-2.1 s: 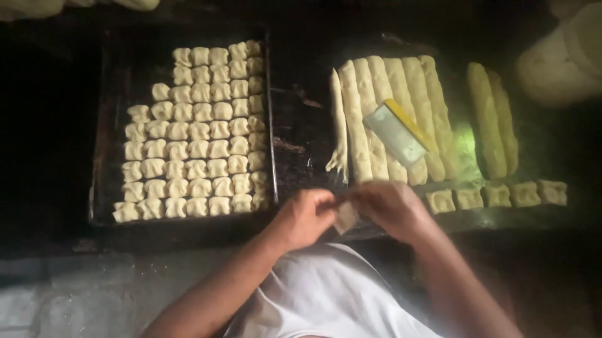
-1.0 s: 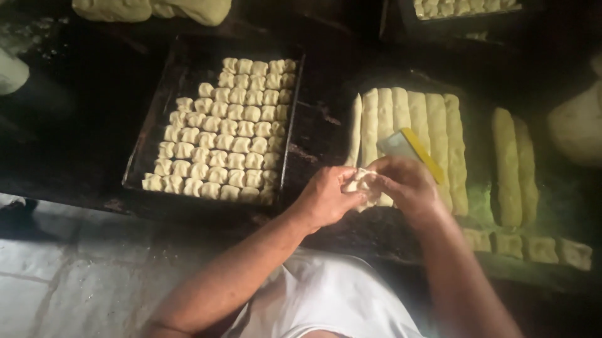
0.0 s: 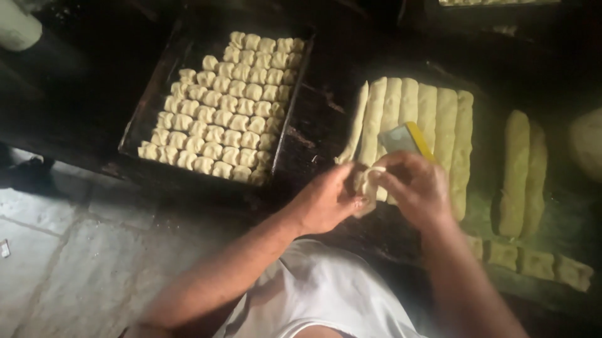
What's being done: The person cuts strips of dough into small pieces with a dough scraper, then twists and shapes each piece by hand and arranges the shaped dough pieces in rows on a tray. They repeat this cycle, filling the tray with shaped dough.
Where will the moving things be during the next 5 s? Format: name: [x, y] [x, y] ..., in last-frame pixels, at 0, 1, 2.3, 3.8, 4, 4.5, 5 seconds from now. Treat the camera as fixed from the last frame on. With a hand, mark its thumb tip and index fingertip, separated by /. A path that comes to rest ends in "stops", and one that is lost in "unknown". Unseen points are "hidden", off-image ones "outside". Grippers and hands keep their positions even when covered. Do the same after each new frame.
square dough piece: [367, 188] [195, 100] hidden [166, 63] stops
square dough piece: [473, 247] hidden hidden [271, 162] [304, 195] [317, 196] [308, 188]
left hand: [366, 197]/[362, 178] [157, 144]/[133, 105] [172, 66]/[174, 40] [274, 164]/[270, 150] [302, 193]/[308, 183] [318, 201]/[332, 192] [305, 199]/[291, 197]
right hand: [374, 178]/[376, 172] [190, 102]/[198, 98] [377, 195]/[380, 183] [303, 203]/[302, 208] [308, 219]/[309, 208] [318, 216]/[327, 199] [327, 189]/[324, 176]

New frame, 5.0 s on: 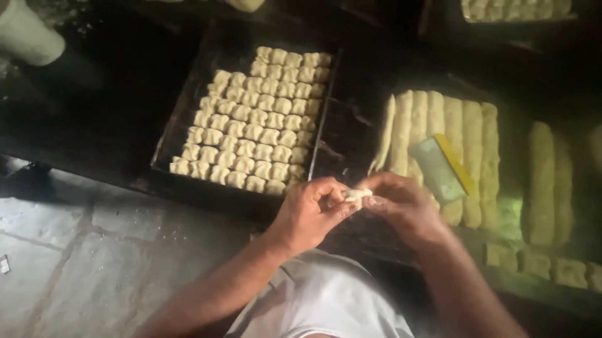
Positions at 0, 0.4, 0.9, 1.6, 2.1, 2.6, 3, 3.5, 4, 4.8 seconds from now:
square dough piece: [357, 195] [315, 173] [231, 145] [198, 52] [226, 61] [230, 64] stops
square dough piece: [501, 256] [501, 256] hidden hidden hidden [483, 234] [365, 241] [331, 183] [390, 224] [390, 219]
thin dough strip: [387, 134] [387, 134] [387, 134] [387, 134] [387, 134] [387, 134] [387, 134] [371, 132] [383, 128] [383, 128]
left hand: [353, 206]/[339, 204] [318, 181]/[321, 163] [253, 162]/[256, 162] [193, 79]/[196, 71] [225, 61]/[232, 52] [258, 77]/[256, 43] [358, 236]/[363, 217] [327, 185]/[323, 154] [388, 235]/[374, 167] [380, 234]/[366, 232]
right hand: [371, 196]/[366, 184] [331, 198]/[330, 180] [244, 149]/[233, 128] [239, 35]/[231, 25] [399, 169]/[399, 159] [499, 232]/[500, 220] [379, 246]/[372, 236] [357, 187]/[354, 184] [390, 218]/[383, 196] [393, 224]/[386, 204]

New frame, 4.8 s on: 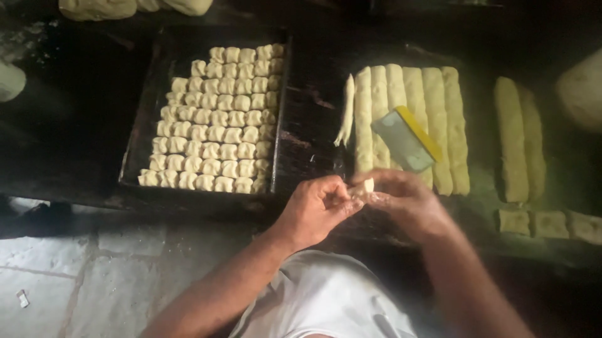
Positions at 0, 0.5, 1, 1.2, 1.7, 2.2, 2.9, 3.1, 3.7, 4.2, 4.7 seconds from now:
square dough piece: [362, 189] [340, 180] [336, 172] [337, 175] [292, 125] [191, 44] [201, 55] stops
square dough piece: [514, 222] [514, 222] [514, 222] [514, 222] [514, 222] [514, 222] [514, 222] [514, 222] [536, 220] [357, 240] [293, 168]
thin dough strip: [347, 111] [347, 111] [347, 111] [347, 111] [347, 111] [347, 111] [347, 111] [347, 111] [347, 111] [347, 111] [364, 101]
left hand: [358, 204]/[345, 206] [334, 178]/[344, 168] [328, 176]/[317, 135] [299, 160]/[298, 128] [163, 176]/[158, 156] [113, 194]/[100, 175] [136, 170]/[135, 158] [189, 170]/[193, 160] [307, 197]/[314, 185] [355, 239]/[363, 221] [293, 175]/[299, 161]
right hand: [369, 194]/[361, 175] [341, 208]/[345, 180] [345, 185]/[331, 169] [337, 170]/[336, 164] [291, 132]/[290, 105] [191, 34]/[183, 24] [231, 36]/[225, 20] [333, 119]/[328, 105] [566, 227]/[552, 206] [375, 242]/[371, 228] [358, 138]/[353, 125]

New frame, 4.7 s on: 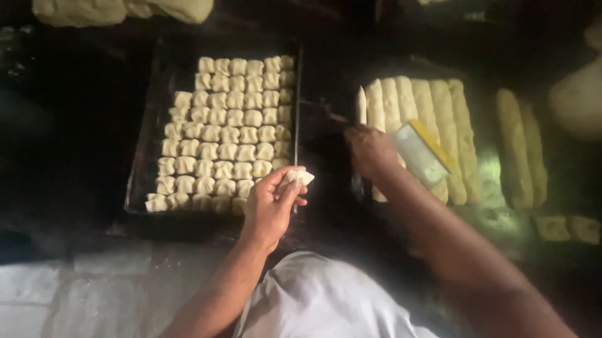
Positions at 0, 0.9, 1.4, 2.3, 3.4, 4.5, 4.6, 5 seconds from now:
square dough piece: [298, 177] [360, 203] [385, 217] [359, 208] [324, 172] [193, 91] stops
square dough piece: [553, 228] [553, 228] [553, 228] [553, 228] hidden hidden hidden [584, 234]
thin dough strip: [362, 113] [368, 128] stops
left hand: [299, 184]/[304, 171] [355, 199]/[371, 196] [376, 227]/[362, 226] [355, 207]/[364, 195] [185, 206]/[180, 187] [182, 200]/[180, 190] [202, 201]/[202, 189] [292, 200]/[295, 187]
right hand: [357, 148]/[352, 135] [363, 221]/[368, 203] [397, 214]/[392, 203] [368, 229]/[371, 216] [338, 173]/[335, 160] [251, 116]/[259, 115] [311, 148]/[307, 142] [589, 232]/[592, 211]

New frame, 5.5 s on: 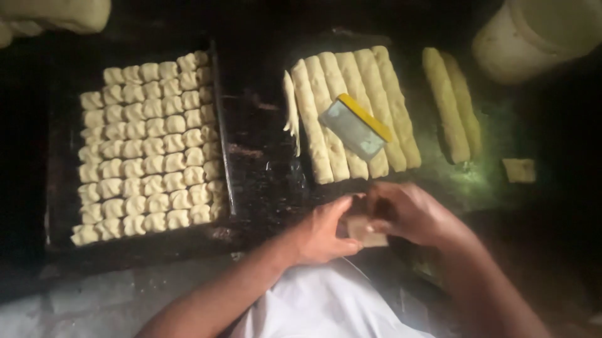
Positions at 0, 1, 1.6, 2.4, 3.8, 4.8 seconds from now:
square dough piece: [367, 231] [340, 200] [289, 190] [220, 199] [116, 71] hidden
square dough piece: [519, 170] [519, 170] hidden hidden hidden [563, 162]
left hand: [357, 237]/[358, 201] [332, 208]/[320, 212] [290, 200]/[279, 204] [236, 196]/[238, 185] [114, 244]/[99, 238] [271, 203]/[274, 191]
right hand: [370, 229]/[374, 208] [353, 193]/[349, 185] [311, 171]/[303, 152] [249, 189]/[230, 188] [124, 64]/[121, 55] [586, 166]/[597, 153]

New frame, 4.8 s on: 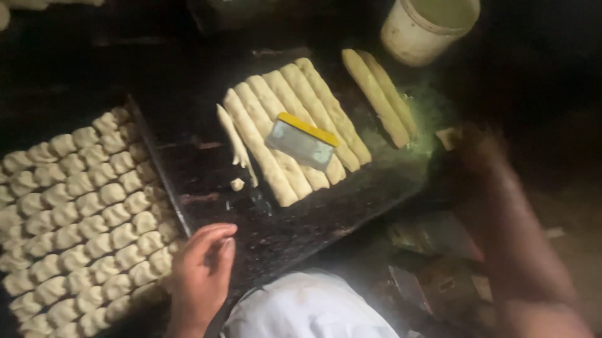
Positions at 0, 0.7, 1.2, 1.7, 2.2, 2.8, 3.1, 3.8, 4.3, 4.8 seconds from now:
square dough piece: [450, 138] [322, 211] [315, 212] [252, 239] [268, 220] [274, 225] [276, 222] [234, 182] [22, 136] [22, 136]
small dough lump: hidden hidden hidden [315, 204] [216, 193] stops
left hand: [229, 243]/[228, 231] [317, 205]/[328, 200] [324, 228]/[313, 226] [236, 233]/[235, 245] [265, 233]/[243, 211] [265, 227]/[265, 214] [264, 231]/[228, 203] [100, 330]/[86, 310] [73, 336]/[51, 326] [154, 270]/[148, 256]
right hand: [463, 138]/[467, 127] [333, 236]/[331, 206] [323, 214]/[313, 203] [328, 191]/[311, 180] [266, 211]/[261, 200] [280, 223]/[267, 219] [275, 221]/[265, 207] [218, 199]/[215, 180] [15, 182]/outside [306, 92]/[300, 83]

